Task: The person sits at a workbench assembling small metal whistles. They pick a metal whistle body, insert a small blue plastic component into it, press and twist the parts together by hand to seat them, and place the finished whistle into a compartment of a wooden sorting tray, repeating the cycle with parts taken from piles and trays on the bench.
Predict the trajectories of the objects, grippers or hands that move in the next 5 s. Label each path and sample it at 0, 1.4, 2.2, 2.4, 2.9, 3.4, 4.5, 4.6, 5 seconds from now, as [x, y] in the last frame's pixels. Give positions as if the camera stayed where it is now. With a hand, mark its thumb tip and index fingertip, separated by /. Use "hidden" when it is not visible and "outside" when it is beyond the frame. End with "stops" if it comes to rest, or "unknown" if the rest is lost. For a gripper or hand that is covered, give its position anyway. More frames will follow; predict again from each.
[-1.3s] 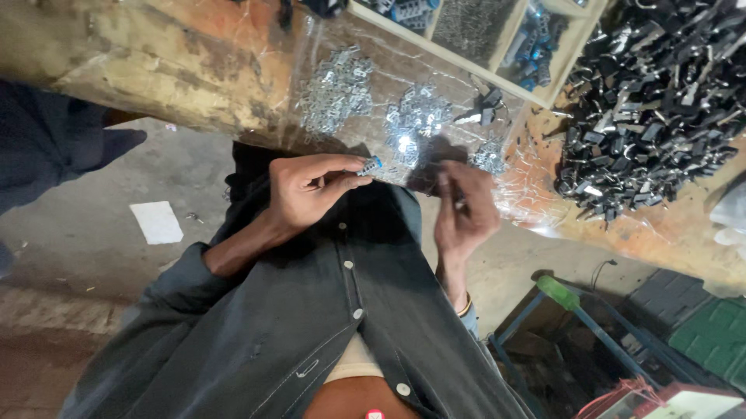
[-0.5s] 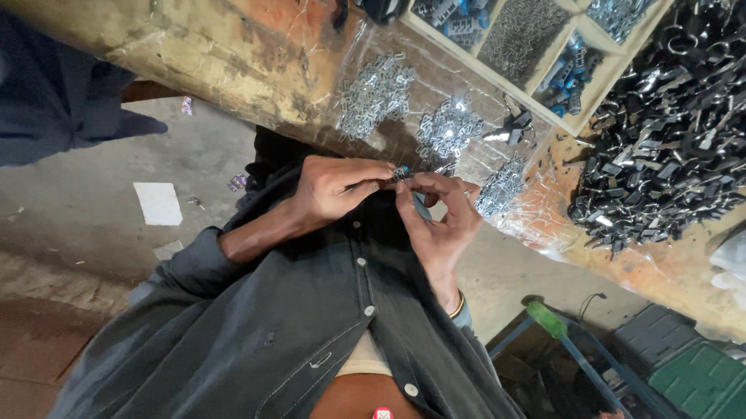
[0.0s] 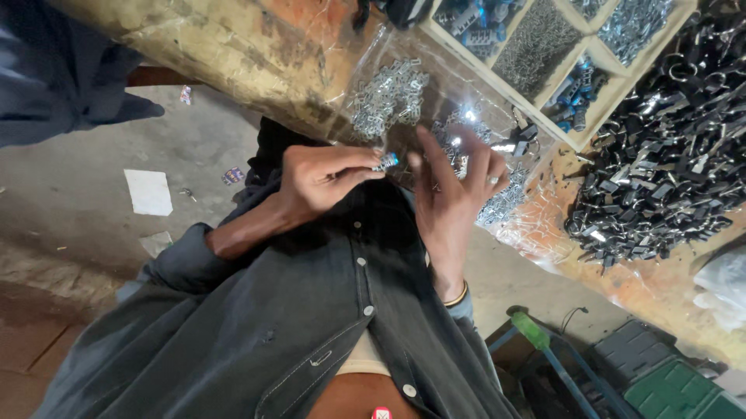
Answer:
metal cylinder with blue tip: [386, 162] [398, 174] [393, 173] [400, 180] [406, 195] [401, 185] [416, 198] [418, 199] [420, 177]
black-headed keys on a ring: [520, 139] [520, 139] [520, 139] [520, 139] [520, 139] [520, 139] [520, 139] [520, 139] [520, 227]
left hand: [375, 172]/[373, 156] [387, 183]/[386, 167] [380, 182]/[379, 166] [389, 191]/[387, 174] [383, 200]/[393, 195] [390, 194]/[390, 178] [392, 203]/[413, 198] [408, 205]/[422, 192] [416, 179]/[427, 165]
right hand: [411, 161]/[420, 138] [429, 186]/[436, 178] [410, 198]/[414, 186] [411, 207]/[417, 198] [404, 212]/[413, 206] [437, 218]/[460, 206] [407, 206]/[421, 189] [440, 178]/[455, 161] [520, 203]/[535, 191]

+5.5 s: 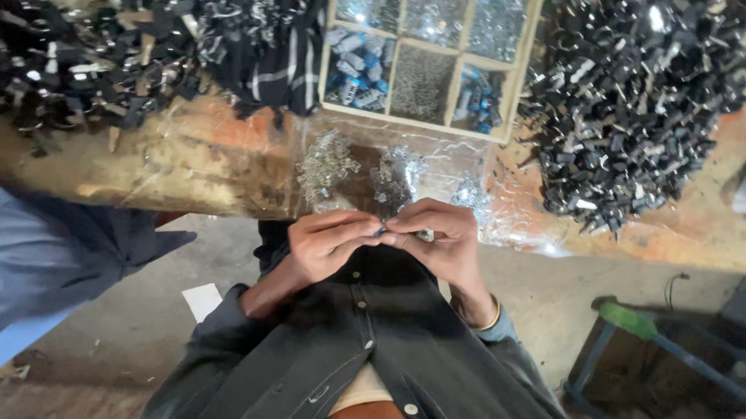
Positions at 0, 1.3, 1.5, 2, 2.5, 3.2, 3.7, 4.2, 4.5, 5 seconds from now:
black-headed keys on a ring: hidden [531, 193] [470, 162] [454, 156] [454, 156] [454, 156] [454, 156] [454, 156] hidden hidden
metal cylinder with blue tip: hidden hidden hidden [459, 80] [410, 77] [417, 86] [415, 89] [416, 87] [411, 92] [411, 93]
left hand: [372, 239]/[371, 223] [454, 120]/[458, 116] [451, 121]/[451, 119] [457, 80]/[463, 72] [405, 87]/[413, 63] [411, 101]/[412, 76] [413, 102]/[411, 81] [411, 100]/[412, 80] [409, 101]/[408, 81] [408, 104]/[405, 84]
right hand: [388, 238]/[394, 227] [521, 192]/[541, 188] [468, 169]/[482, 154] [461, 133]/[469, 120] [427, 95]/[434, 83] [434, 78]/[429, 72] [428, 82]/[427, 78] [432, 86]/[430, 73] [425, 96]/[422, 83] [421, 93]/[416, 84]

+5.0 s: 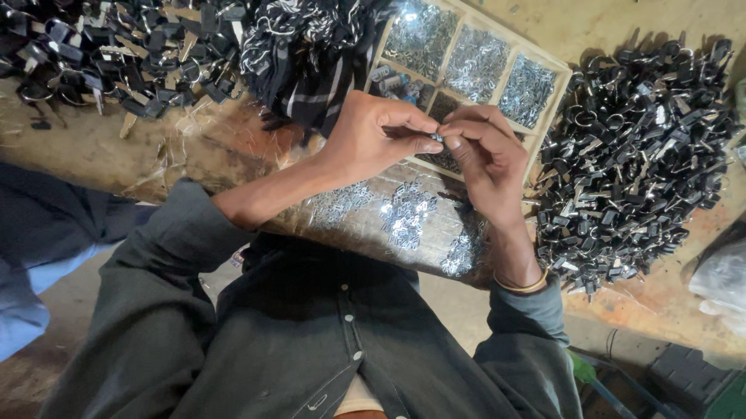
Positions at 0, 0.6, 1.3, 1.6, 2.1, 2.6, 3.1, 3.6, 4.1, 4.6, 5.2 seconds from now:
metal cylinder with blue tip: [437, 137] [445, 130] [436, 136] [445, 128] [441, 133] [439, 135] [444, 135] [442, 132] [444, 127] [411, 186] [370, 253]
left hand: [432, 147]/[433, 129] [432, 140]/[438, 122] [434, 143]/[435, 124] [432, 137]/[437, 117] [433, 141]/[440, 121] [430, 142]/[435, 127] [430, 142]/[436, 132] [431, 141]/[434, 129] [432, 133]/[435, 121] [396, 192]/[396, 182] [358, 263]/[357, 252]
right hand: [446, 140]/[444, 132] [463, 125]/[472, 124] [446, 137]/[448, 128] [438, 144]/[453, 139] [455, 131]/[455, 124] [446, 128]/[451, 121] [459, 130]/[462, 122] [454, 130]/[453, 123] [498, 148]/[498, 131] [447, 243]/[471, 226] [462, 214]/[473, 203]

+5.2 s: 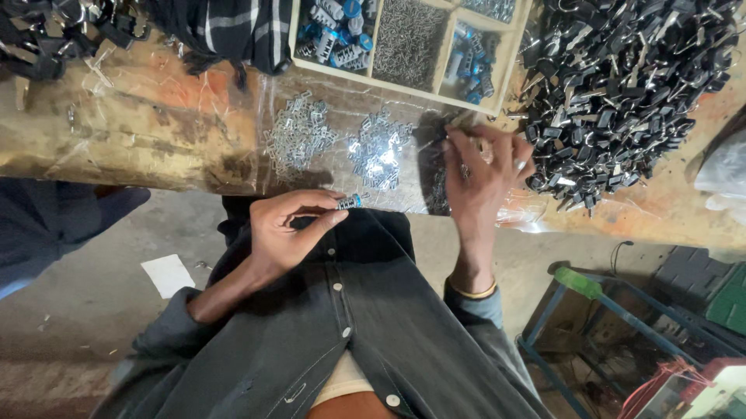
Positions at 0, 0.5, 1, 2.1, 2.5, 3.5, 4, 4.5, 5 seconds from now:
metal cylinder with blue tip: [349, 203] [344, 203] [349, 194] [337, 186] [313, 186] [361, 196] stops
left hand: [337, 215]/[333, 203] [335, 213]/[329, 200] [341, 206]/[335, 191] [327, 200]/[323, 189] [305, 200]/[297, 189] [349, 210]/[349, 200] [346, 213]/[343, 197] [350, 210]/[346, 195] [347, 212]/[347, 201]
right hand: [443, 144]/[452, 128] [401, 216]/[412, 196] [379, 205]/[380, 200] [347, 195]/[344, 181] [340, 208]/[338, 199] [368, 207]/[378, 197] [397, 216]/[406, 202] [379, 210]/[374, 193] [363, 213]/[368, 201]

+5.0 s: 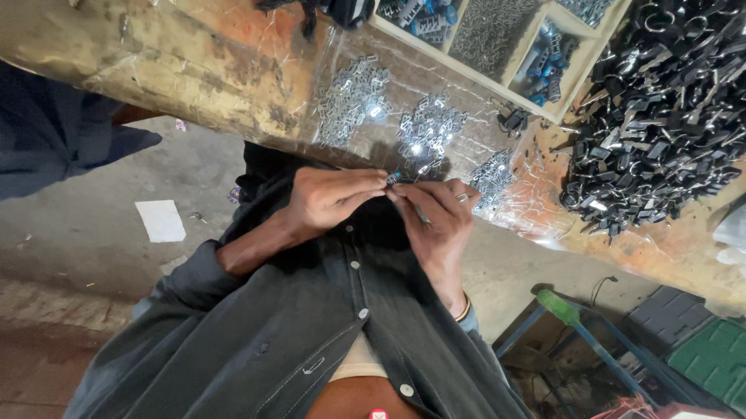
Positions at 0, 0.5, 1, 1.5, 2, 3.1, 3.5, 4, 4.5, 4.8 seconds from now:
metal cylinder with blue tip: [393, 178] [386, 175] [384, 176] [390, 179] [394, 180] [389, 177] [393, 177] [399, 197] [401, 182] [401, 192]
black-headed keys on a ring: [513, 120] [513, 120] [513, 120] [513, 120] [513, 120] [513, 120] [513, 120] [512, 117] [464, 204] hidden
left hand: [376, 191]/[379, 179] [373, 187]/[375, 171] [369, 190]/[370, 176] [378, 191]/[379, 175] [377, 192]/[381, 178] [377, 188]/[375, 172] [374, 189]/[381, 180] [392, 201]/[404, 189] [396, 187]/[405, 170] [392, 198]/[399, 181]
right hand: [393, 194]/[403, 183] [401, 194]/[407, 188] [391, 195]/[408, 180] [401, 194]/[408, 187] [401, 197]/[405, 187] [415, 208]/[420, 200] [389, 194]/[407, 181] [489, 130]/[513, 119] [463, 203]/[474, 187] [409, 201]/[415, 190]

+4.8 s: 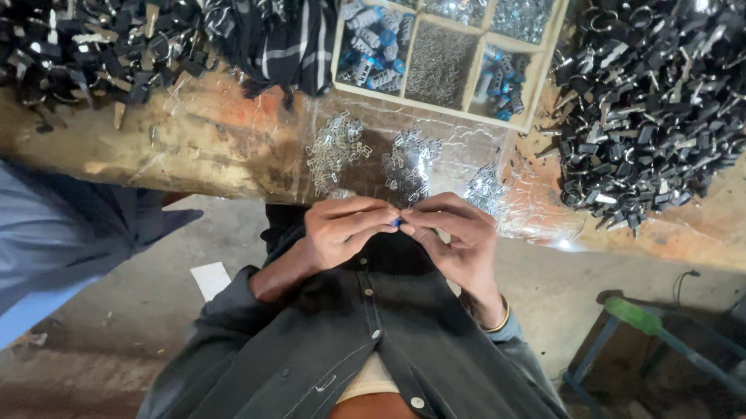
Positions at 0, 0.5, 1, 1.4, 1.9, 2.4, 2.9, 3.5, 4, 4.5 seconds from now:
black-headed keys on a ring: hidden hidden hidden [520, 177] [488, 145] [470, 148] stops
metal cylinder with blue tip: hidden hidden hidden hidden hidden [435, 49] [431, 54] [430, 60] [428, 67] [434, 53]
left hand: [390, 228]/[391, 212] [385, 265]/[396, 237] [454, 149]/[465, 137] [515, 103]/[509, 95] [517, 85]/[516, 78] [425, 62]/[437, 36] [418, 69]/[424, 42] [421, 77]/[426, 49] [425, 82]/[424, 57] [424, 74]/[426, 46]
right hand: [406, 228]/[407, 217] [634, 77]/[667, 50] [567, 69]/[577, 68] [511, 179]/[532, 180] [480, 152]/[489, 138] [441, 91]/[447, 77] [444, 78]/[457, 66] [452, 59]/[449, 48] [439, 67]/[437, 54] [456, 62]/[462, 52]

